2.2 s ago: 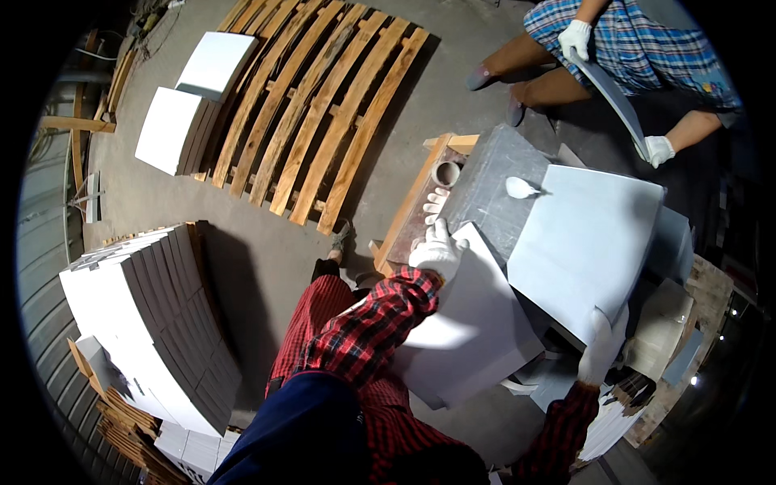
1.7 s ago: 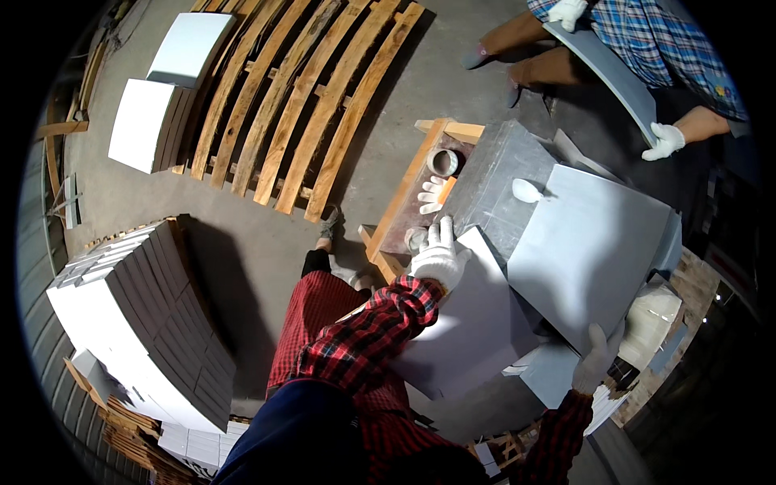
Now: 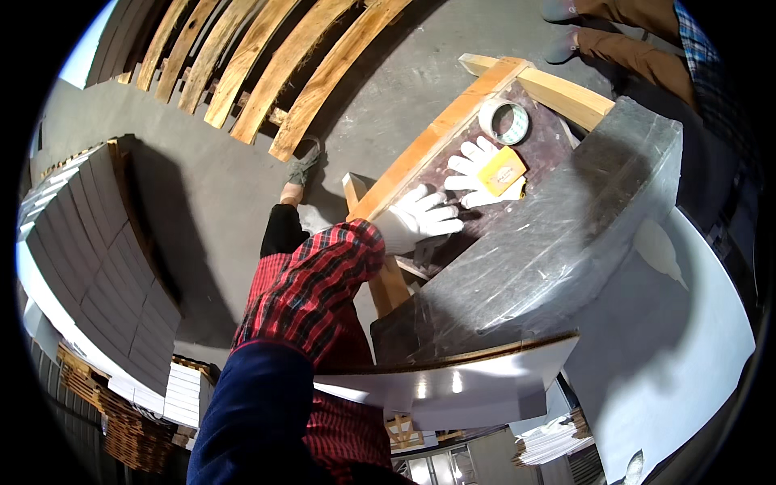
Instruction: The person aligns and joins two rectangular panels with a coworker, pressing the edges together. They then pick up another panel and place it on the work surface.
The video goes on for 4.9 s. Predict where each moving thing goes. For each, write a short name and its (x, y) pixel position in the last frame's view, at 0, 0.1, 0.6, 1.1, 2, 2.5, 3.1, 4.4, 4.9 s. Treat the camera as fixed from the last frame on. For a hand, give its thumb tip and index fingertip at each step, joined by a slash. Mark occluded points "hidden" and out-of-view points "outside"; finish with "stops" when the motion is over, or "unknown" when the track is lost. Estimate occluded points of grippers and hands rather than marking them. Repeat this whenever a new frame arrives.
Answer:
light gray stone tiles: (661, 346) (658, 343) (660, 351) (668, 369) (673, 366) (670, 369) (673, 375) (676, 364) (674, 368)
small clear bowl of gray putty: hidden hidden (417, 209) (463, 219) (591, 208) (584, 219) (578, 207) stops
left hand: (421, 234)/(458, 222) (429, 234)/(463, 227) (415, 215)/(433, 175) (467, 260)/(507, 167) (582, 252)/(648, 198) (579, 266)/(647, 207) (501, 264)/(549, 178) (528, 187)/(532, 141) (452, 219)/(457, 168)
right hand: (625, 456)/(644, 441) (625, 455)/(645, 441) (613, 461)/(640, 444) (634, 436)/(654, 409) (631, 413)/(652, 387) (633, 413)/(653, 387) (639, 413)/(658, 386) (639, 402)/(658, 378) (645, 395)/(665, 370)

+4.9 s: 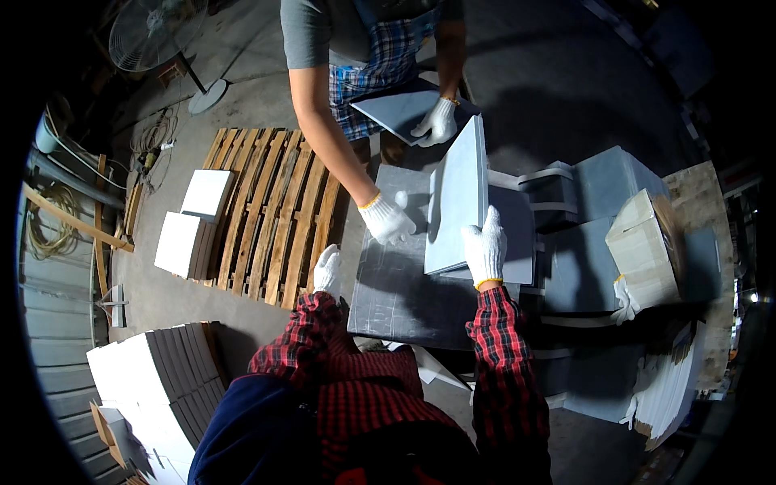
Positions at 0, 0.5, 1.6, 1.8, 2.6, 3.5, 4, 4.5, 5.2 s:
light gray stone tiles: (458, 200) (460, 200) (457, 195) (457, 196) (460, 191) (466, 176) (475, 160) (468, 157) (461, 157)
left hand: (335, 254)/(335, 244) (354, 249)/(357, 244) (364, 231)/(368, 225) (364, 233)/(366, 225) (349, 222)/(349, 214) (436, 190)/(443, 180) (510, 208)/(520, 208) (501, 214)/(511, 215) (495, 214)/(505, 215)
right hand: (468, 226)/(488, 208) (472, 230)/(493, 212) (468, 236)/(486, 213) (468, 235)/(487, 213) (460, 228)/(481, 210) (454, 227)/(474, 208) (450, 223)/(463, 212) (446, 225)/(455, 223) (439, 225)/(449, 223)

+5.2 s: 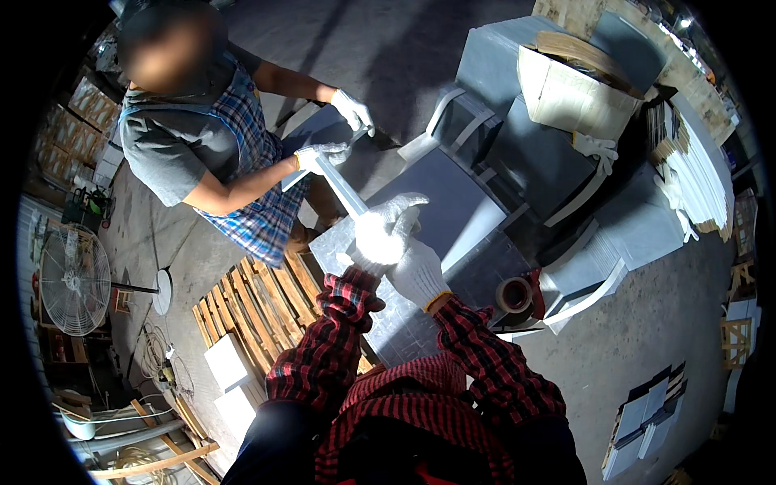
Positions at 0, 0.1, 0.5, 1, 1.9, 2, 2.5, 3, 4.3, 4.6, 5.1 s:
light gray stone tiles: (347, 194) (345, 195) (346, 194) (346, 194) (347, 192) (347, 193) (346, 194) (346, 195) (373, 218) stops
left hand: (413, 212)/(423, 202) (412, 212)/(422, 202) (412, 212)/(422, 201) (412, 212)/(422, 201) (413, 210)/(423, 199) (413, 210)/(423, 199) (412, 209)/(422, 199) (413, 211)/(422, 199) (302, 235)/(311, 213) (337, 316)/(351, 307) (425, 349)/(434, 340)
right hand: (384, 258)/(390, 249) (384, 259)/(390, 249) (385, 257)/(390, 247) (383, 257)/(390, 246) (385, 256)/(392, 245) (383, 256)/(392, 246) (383, 257)/(390, 244) (383, 258)/(390, 246) (405, 243)/(405, 212) stops

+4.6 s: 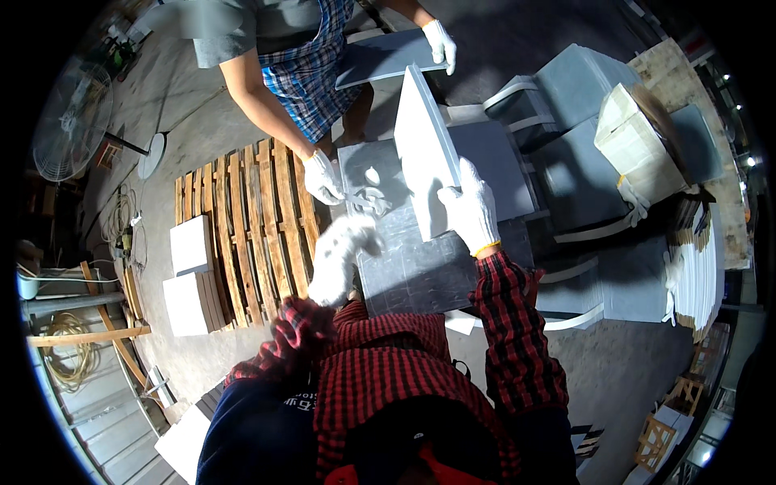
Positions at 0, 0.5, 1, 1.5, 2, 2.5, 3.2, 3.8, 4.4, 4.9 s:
left hand: (357, 230)/(372, 227) (418, 300)/(428, 294) (406, 289)/(409, 288) (407, 289)/(408, 290) (407, 291)/(409, 292) (407, 293)/(409, 296) (406, 295)/(408, 296) stops

